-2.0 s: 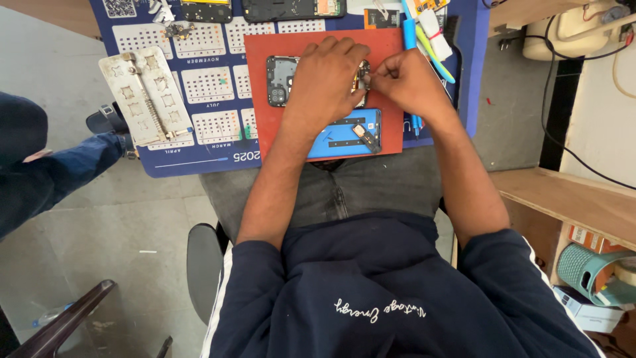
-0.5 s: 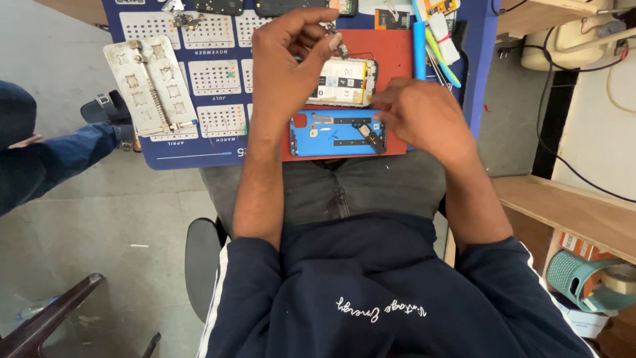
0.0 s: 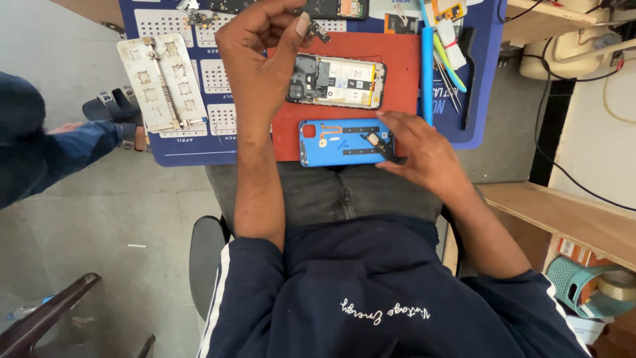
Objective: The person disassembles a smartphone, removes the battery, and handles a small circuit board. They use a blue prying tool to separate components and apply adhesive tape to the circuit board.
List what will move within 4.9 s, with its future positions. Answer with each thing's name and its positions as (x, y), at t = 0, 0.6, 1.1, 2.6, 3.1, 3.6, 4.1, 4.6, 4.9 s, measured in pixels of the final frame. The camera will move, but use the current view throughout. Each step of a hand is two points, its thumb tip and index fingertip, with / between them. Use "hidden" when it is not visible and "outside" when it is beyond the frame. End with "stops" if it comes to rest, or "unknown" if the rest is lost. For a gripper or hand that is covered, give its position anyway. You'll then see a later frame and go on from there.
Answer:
small black circuit board: (314, 28) (329, 35) (352, 45) (381, 99) (283, 63) (333, 73) (340, 86) (345, 97) (342, 100)
blue phone back cover: (347, 142) (340, 16) (331, 14) stops
black speaker module: (382, 146) (378, 28) (370, 24) stops
left hand: (306, 18)/(301, 1) (309, 28)/(310, 9) (330, 43)/(330, 31) (357, 94)/(358, 97) (266, 70)/(259, 60) (306, 79)/(302, 76) (314, 86)/(308, 86) (307, 93)/(311, 105) (303, 94)/(310, 105)
right hand: (381, 166)/(381, 113) (377, 56)/outside (386, 51)/(382, 23) (391, 94)/(400, 83) (363, 122)/(383, 59) (354, 115)/(364, 65) (355, 121)/(368, 77) (371, 102)/(393, 69) (366, 108)/(388, 74)

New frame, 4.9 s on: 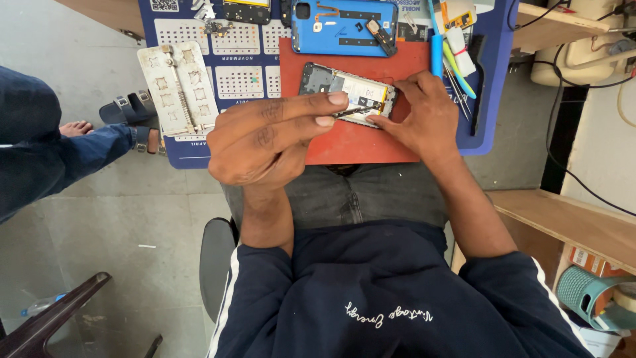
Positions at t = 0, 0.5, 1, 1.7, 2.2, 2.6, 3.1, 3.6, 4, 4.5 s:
small black circuit board: (353, 110) (353, 108) (266, 74) (321, 59) (326, 62) (293, 53) (289, 47) (294, 47) (293, 46) (282, 44)
black speaker module: (381, 37) (381, 37) (381, 37) (381, 37) (381, 37) (381, 37) (381, 37) (382, 37) (399, 17) (411, 15)
left hand: (316, 104)/(322, 114) (314, 103)/(323, 113) (249, 82)/(236, 79) (299, 77)/(290, 63) (302, 75)/(296, 62) (272, 67)/(262, 56) (271, 63)/(259, 53) (272, 63)/(262, 52) (273, 62)/(261, 52) (262, 60)/(253, 49)
right hand: (374, 118)/(396, 85) (366, 129)/(388, 83) (357, 135)/(368, 84) (360, 134)/(365, 83) (358, 133)/(364, 82) (355, 135)/(369, 82) (356, 127)/(361, 77) (384, 52)/(389, 36) (406, 28)/(407, 18) (421, 27)/(422, 20)

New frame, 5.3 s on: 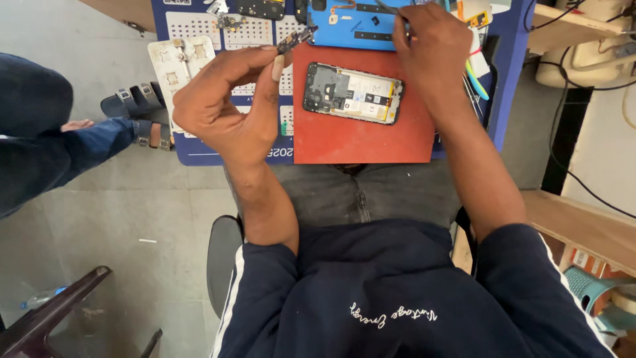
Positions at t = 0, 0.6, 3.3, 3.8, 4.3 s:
small black circuit board: (296, 40) (283, 37) (300, 37) (301, 36) (339, 42)
black speaker module: (394, 11) outside hidden hidden hidden
left hand: (273, 57)/(264, 49) (263, 55)/(253, 47) (280, 54)/(269, 45) (280, 50)/(272, 43) (316, 57)/(314, 45)
right hand: (399, 19)/(402, 14) (393, 9)/(401, 0) unknown

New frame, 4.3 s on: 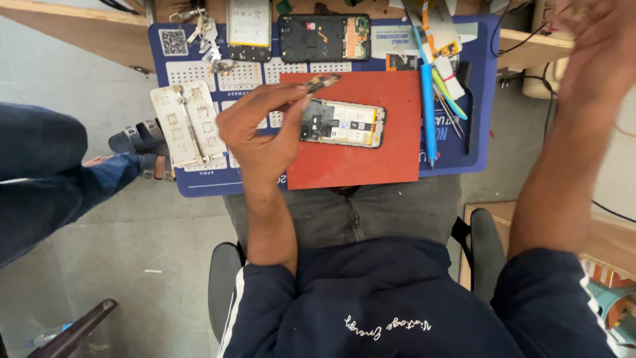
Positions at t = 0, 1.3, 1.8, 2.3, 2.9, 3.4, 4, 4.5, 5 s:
small black circuit board: (320, 84) (334, 125) (345, 145) stops
opened smartphone with white battery: (341, 123) (357, 93) stops
thin roll of tape: hidden hidden hidden (418, 7) (384, 147) (413, 140) (410, 155) (454, 95) (451, 96)
silvery strip of tape: hidden hidden hidden hidden hidden (365, 113) (355, 132) (348, 101) (403, 119)
left hand: (303, 95)/(299, 86) (323, 123)/(330, 116) (345, 149)/(329, 128) (358, 99)/(348, 77) (372, 125)/(370, 117) (316, 79)/(314, 81) (315, 73)/(312, 81) (325, 75)/(321, 77) (388, 104)/(385, 100)
right hand: (595, 1)/outside (377, 118)/(383, 80) unknown

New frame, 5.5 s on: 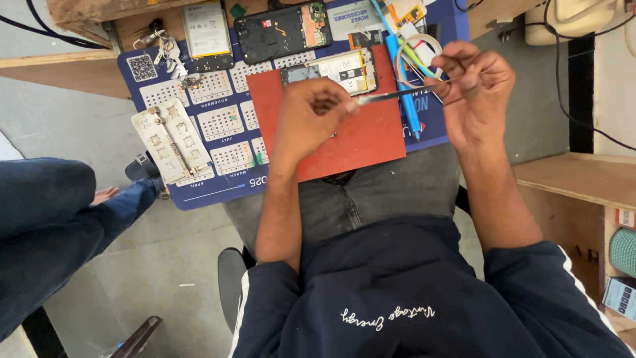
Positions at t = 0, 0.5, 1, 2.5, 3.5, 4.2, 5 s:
silvery strip of tape: (397, 93) (413, 101) (410, 115) (406, 124) (411, 127) (397, 129) (404, 120)
left hand: (355, 103)/(351, 105) (388, 110)/(395, 102) (397, 120)/(404, 114) (398, 126)/(401, 122) (401, 130)/(402, 123) (394, 110)/(394, 100) (399, 120)/(403, 108)
right hand: (464, 67)/(470, 75) (427, 101)/(426, 99) (414, 113)/(414, 103) (411, 120)/(412, 112) (406, 130)/(413, 119) (403, 113)/(403, 104) (403, 116)/(404, 107)

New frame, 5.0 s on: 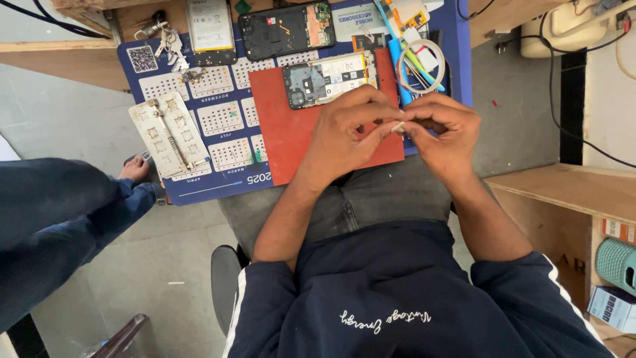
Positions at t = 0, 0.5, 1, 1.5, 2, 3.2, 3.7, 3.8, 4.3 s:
silvery strip of tape: (400, 125) (391, 126) (393, 121) (392, 124) (382, 161) (388, 133) (400, 114) (394, 114) (389, 114)
left hand: (396, 125)/(401, 114) (398, 120)/(387, 117) (394, 118)/(384, 112) (390, 129)/(382, 121) (383, 133)/(380, 127) (371, 130)/(372, 121) (332, 144)/(315, 123) (325, 135)/(312, 119) (313, 121)/(310, 117)
right hand: (399, 122)/(402, 113) (390, 126)/(393, 117) (393, 125)/(397, 118) (396, 126)/(400, 117) (397, 132)/(398, 129) (386, 132)/(387, 126) (396, 113)/(398, 109) (388, 113)/(389, 108) (380, 113)/(381, 109)

